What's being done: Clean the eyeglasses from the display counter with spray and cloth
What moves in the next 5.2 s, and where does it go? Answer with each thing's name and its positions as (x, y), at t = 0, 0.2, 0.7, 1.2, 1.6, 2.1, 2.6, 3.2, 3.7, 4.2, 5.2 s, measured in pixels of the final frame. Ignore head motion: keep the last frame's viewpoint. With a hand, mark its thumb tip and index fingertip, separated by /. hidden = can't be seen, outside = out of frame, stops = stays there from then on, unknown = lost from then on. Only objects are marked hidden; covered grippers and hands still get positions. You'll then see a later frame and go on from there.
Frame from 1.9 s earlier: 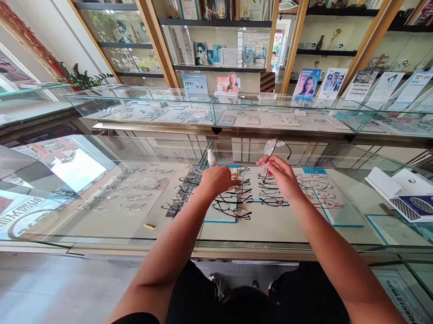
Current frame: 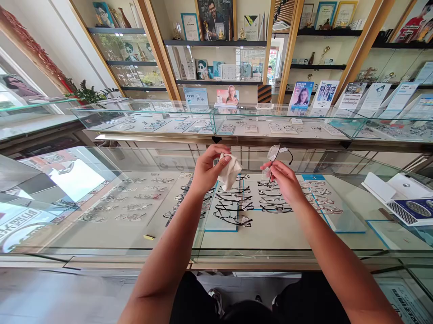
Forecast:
beige cleaning cloth: (229, 171) (234, 176) (241, 150) (251, 155) (259, 152) (255, 156) (243, 131) (245, 134) (244, 119) (246, 115) (242, 120)
black half-rim eyeglasses: (275, 161) (274, 161) (273, 122) (277, 122) (277, 124) (278, 121) (256, 134) stops
left hand: (231, 156)/(229, 156) (238, 157)/(231, 158) (242, 118)/(228, 122) (258, 136)/(247, 135) (259, 137)/(244, 136) (255, 136)/(246, 139) (239, 122)/(229, 129) (245, 120)/(237, 125) (252, 118)/(247, 140) (260, 123)/(248, 140) (252, 127)/(247, 128)
right hand: (270, 165)/(265, 168) (270, 165)/(265, 168) (266, 126)/(261, 133) (277, 116)/(272, 121) (278, 114)/(273, 118) (278, 116)/(273, 121) (249, 133)/(246, 144) (249, 135)/(245, 147) (249, 137)/(245, 151) (252, 136)/(248, 147) (254, 136)/(252, 146)

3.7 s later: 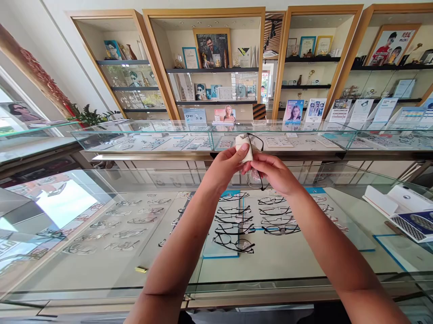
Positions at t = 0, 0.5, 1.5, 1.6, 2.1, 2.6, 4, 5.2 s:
beige cleaning cloth: (244, 148) (246, 148) (242, 150) (243, 149) (244, 150) (240, 151) (260, 161) (246, 160)
black half-rim eyeglasses: (254, 156) (253, 157) (254, 156) (254, 155) (254, 157) (254, 158) (260, 170) (259, 168)
left hand: (251, 142)/(247, 161) (258, 147)/(248, 162) (251, 150)/(246, 150) (255, 151)/(249, 149) (260, 149)/(249, 159) (245, 144)/(243, 159) (266, 167)/(261, 162) (257, 162)/(256, 162)
right hand: (249, 160)/(245, 172) (251, 158)/(248, 169) (254, 158)/(252, 167) (253, 158)/(252, 166) (252, 161)/(250, 166) (252, 164)/(252, 172) (281, 135)/(276, 149) (254, 154)/(255, 153)

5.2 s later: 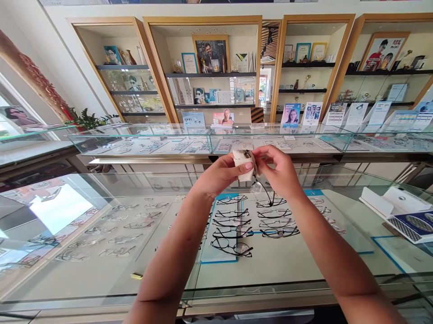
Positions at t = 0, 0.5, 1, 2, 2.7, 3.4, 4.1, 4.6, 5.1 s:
beige cleaning cloth: (244, 163) (238, 157) (239, 155) (238, 154) (257, 168) (261, 168) (263, 169) (257, 166) (244, 158)
black half-rim eyeglasses: (256, 171) (249, 160) (250, 163) (262, 155) (259, 151) (261, 150) (263, 149) (261, 147) (251, 144)
left hand: (254, 165)/(253, 165) (251, 157)/(246, 160) (256, 165)/(249, 166) (241, 151)/(244, 159) (262, 159)/(261, 171) (271, 174)/(259, 178) (267, 166)/(270, 171) (273, 164)/(260, 175) (252, 149)/(244, 170)
right hand: (252, 157)/(252, 156) (248, 166)/(247, 173) (251, 166)/(248, 174) (264, 151)/(261, 159) (259, 150)/(252, 154) (263, 148)/(259, 154) (268, 144)/(261, 151) (263, 147)/(255, 152) (255, 158)/(240, 140)

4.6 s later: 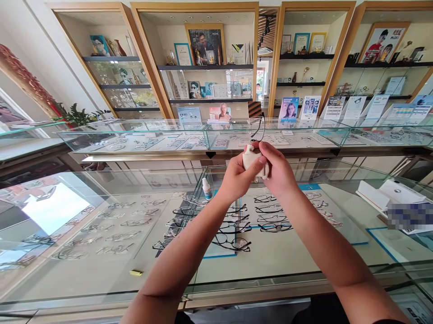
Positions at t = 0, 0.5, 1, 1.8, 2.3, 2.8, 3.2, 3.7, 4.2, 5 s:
beige cleaning cloth: (254, 162) (241, 154) (239, 152) (245, 160) (240, 152) (218, 150) (234, 164) (231, 166) (203, 159) (210, 156)
black half-rim eyeglasses: (258, 142) (248, 138) (247, 137) (252, 142) (275, 140) (269, 146) (260, 151) (257, 149) (246, 133) (249, 131)
left hand: (270, 159)/(257, 171) (248, 144)/(241, 166) (250, 147)/(244, 164) (251, 145)/(242, 168) (248, 147)/(243, 158) (241, 141)/(229, 164) (263, 166)/(242, 134) (259, 164)/(244, 133) (230, 145)/(201, 118) (234, 144)/(209, 118)
right hand: (260, 142)/(252, 147) (251, 153)/(236, 134) (251, 151)/(237, 138) (252, 149)/(241, 144) (280, 134)/(276, 139) (276, 147)/(274, 161) (272, 155)/(273, 170) (274, 154)/(270, 159) (263, 153)/(284, 118) (269, 149)/(288, 115)

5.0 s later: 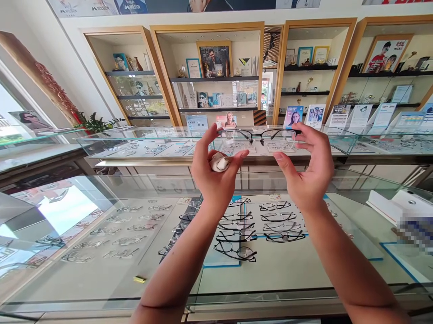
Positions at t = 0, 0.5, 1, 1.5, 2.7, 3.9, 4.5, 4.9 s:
right hand: (277, 156)/(295, 123) (277, 153)/(294, 118) (277, 153)/(290, 119) (273, 153)/(282, 125) (274, 152)/(284, 124) (276, 154)/(287, 123) (272, 151)/(278, 127) (271, 151)/(277, 128)

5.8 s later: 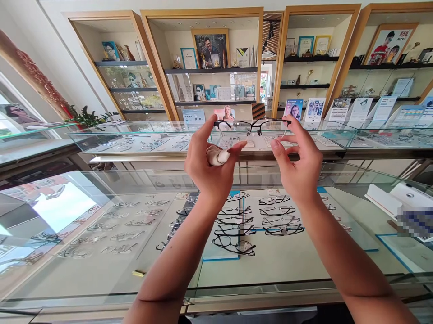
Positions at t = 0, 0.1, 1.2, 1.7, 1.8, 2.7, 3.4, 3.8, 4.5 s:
black half-rim eyeglasses: (252, 129) (253, 128) (252, 129) (251, 132) (251, 133) (257, 135) (259, 135) (259, 136) (252, 135)
left hand: (238, 145)/(214, 118) (237, 144)/(215, 118) (242, 143)/(219, 118) (237, 143)/(213, 117) (238, 144)/(214, 117) (248, 144)/(230, 127) (249, 145)/(232, 126) (248, 145)/(230, 124) (242, 141)/(223, 120)
right hand: (275, 143)/(283, 114) (276, 144)/(284, 113) (273, 146)/(284, 114) (291, 138)/(285, 121) (294, 136)/(287, 122) (296, 127)/(287, 131) (295, 128)/(288, 130) (296, 128)/(287, 129) (287, 132)/(282, 133)

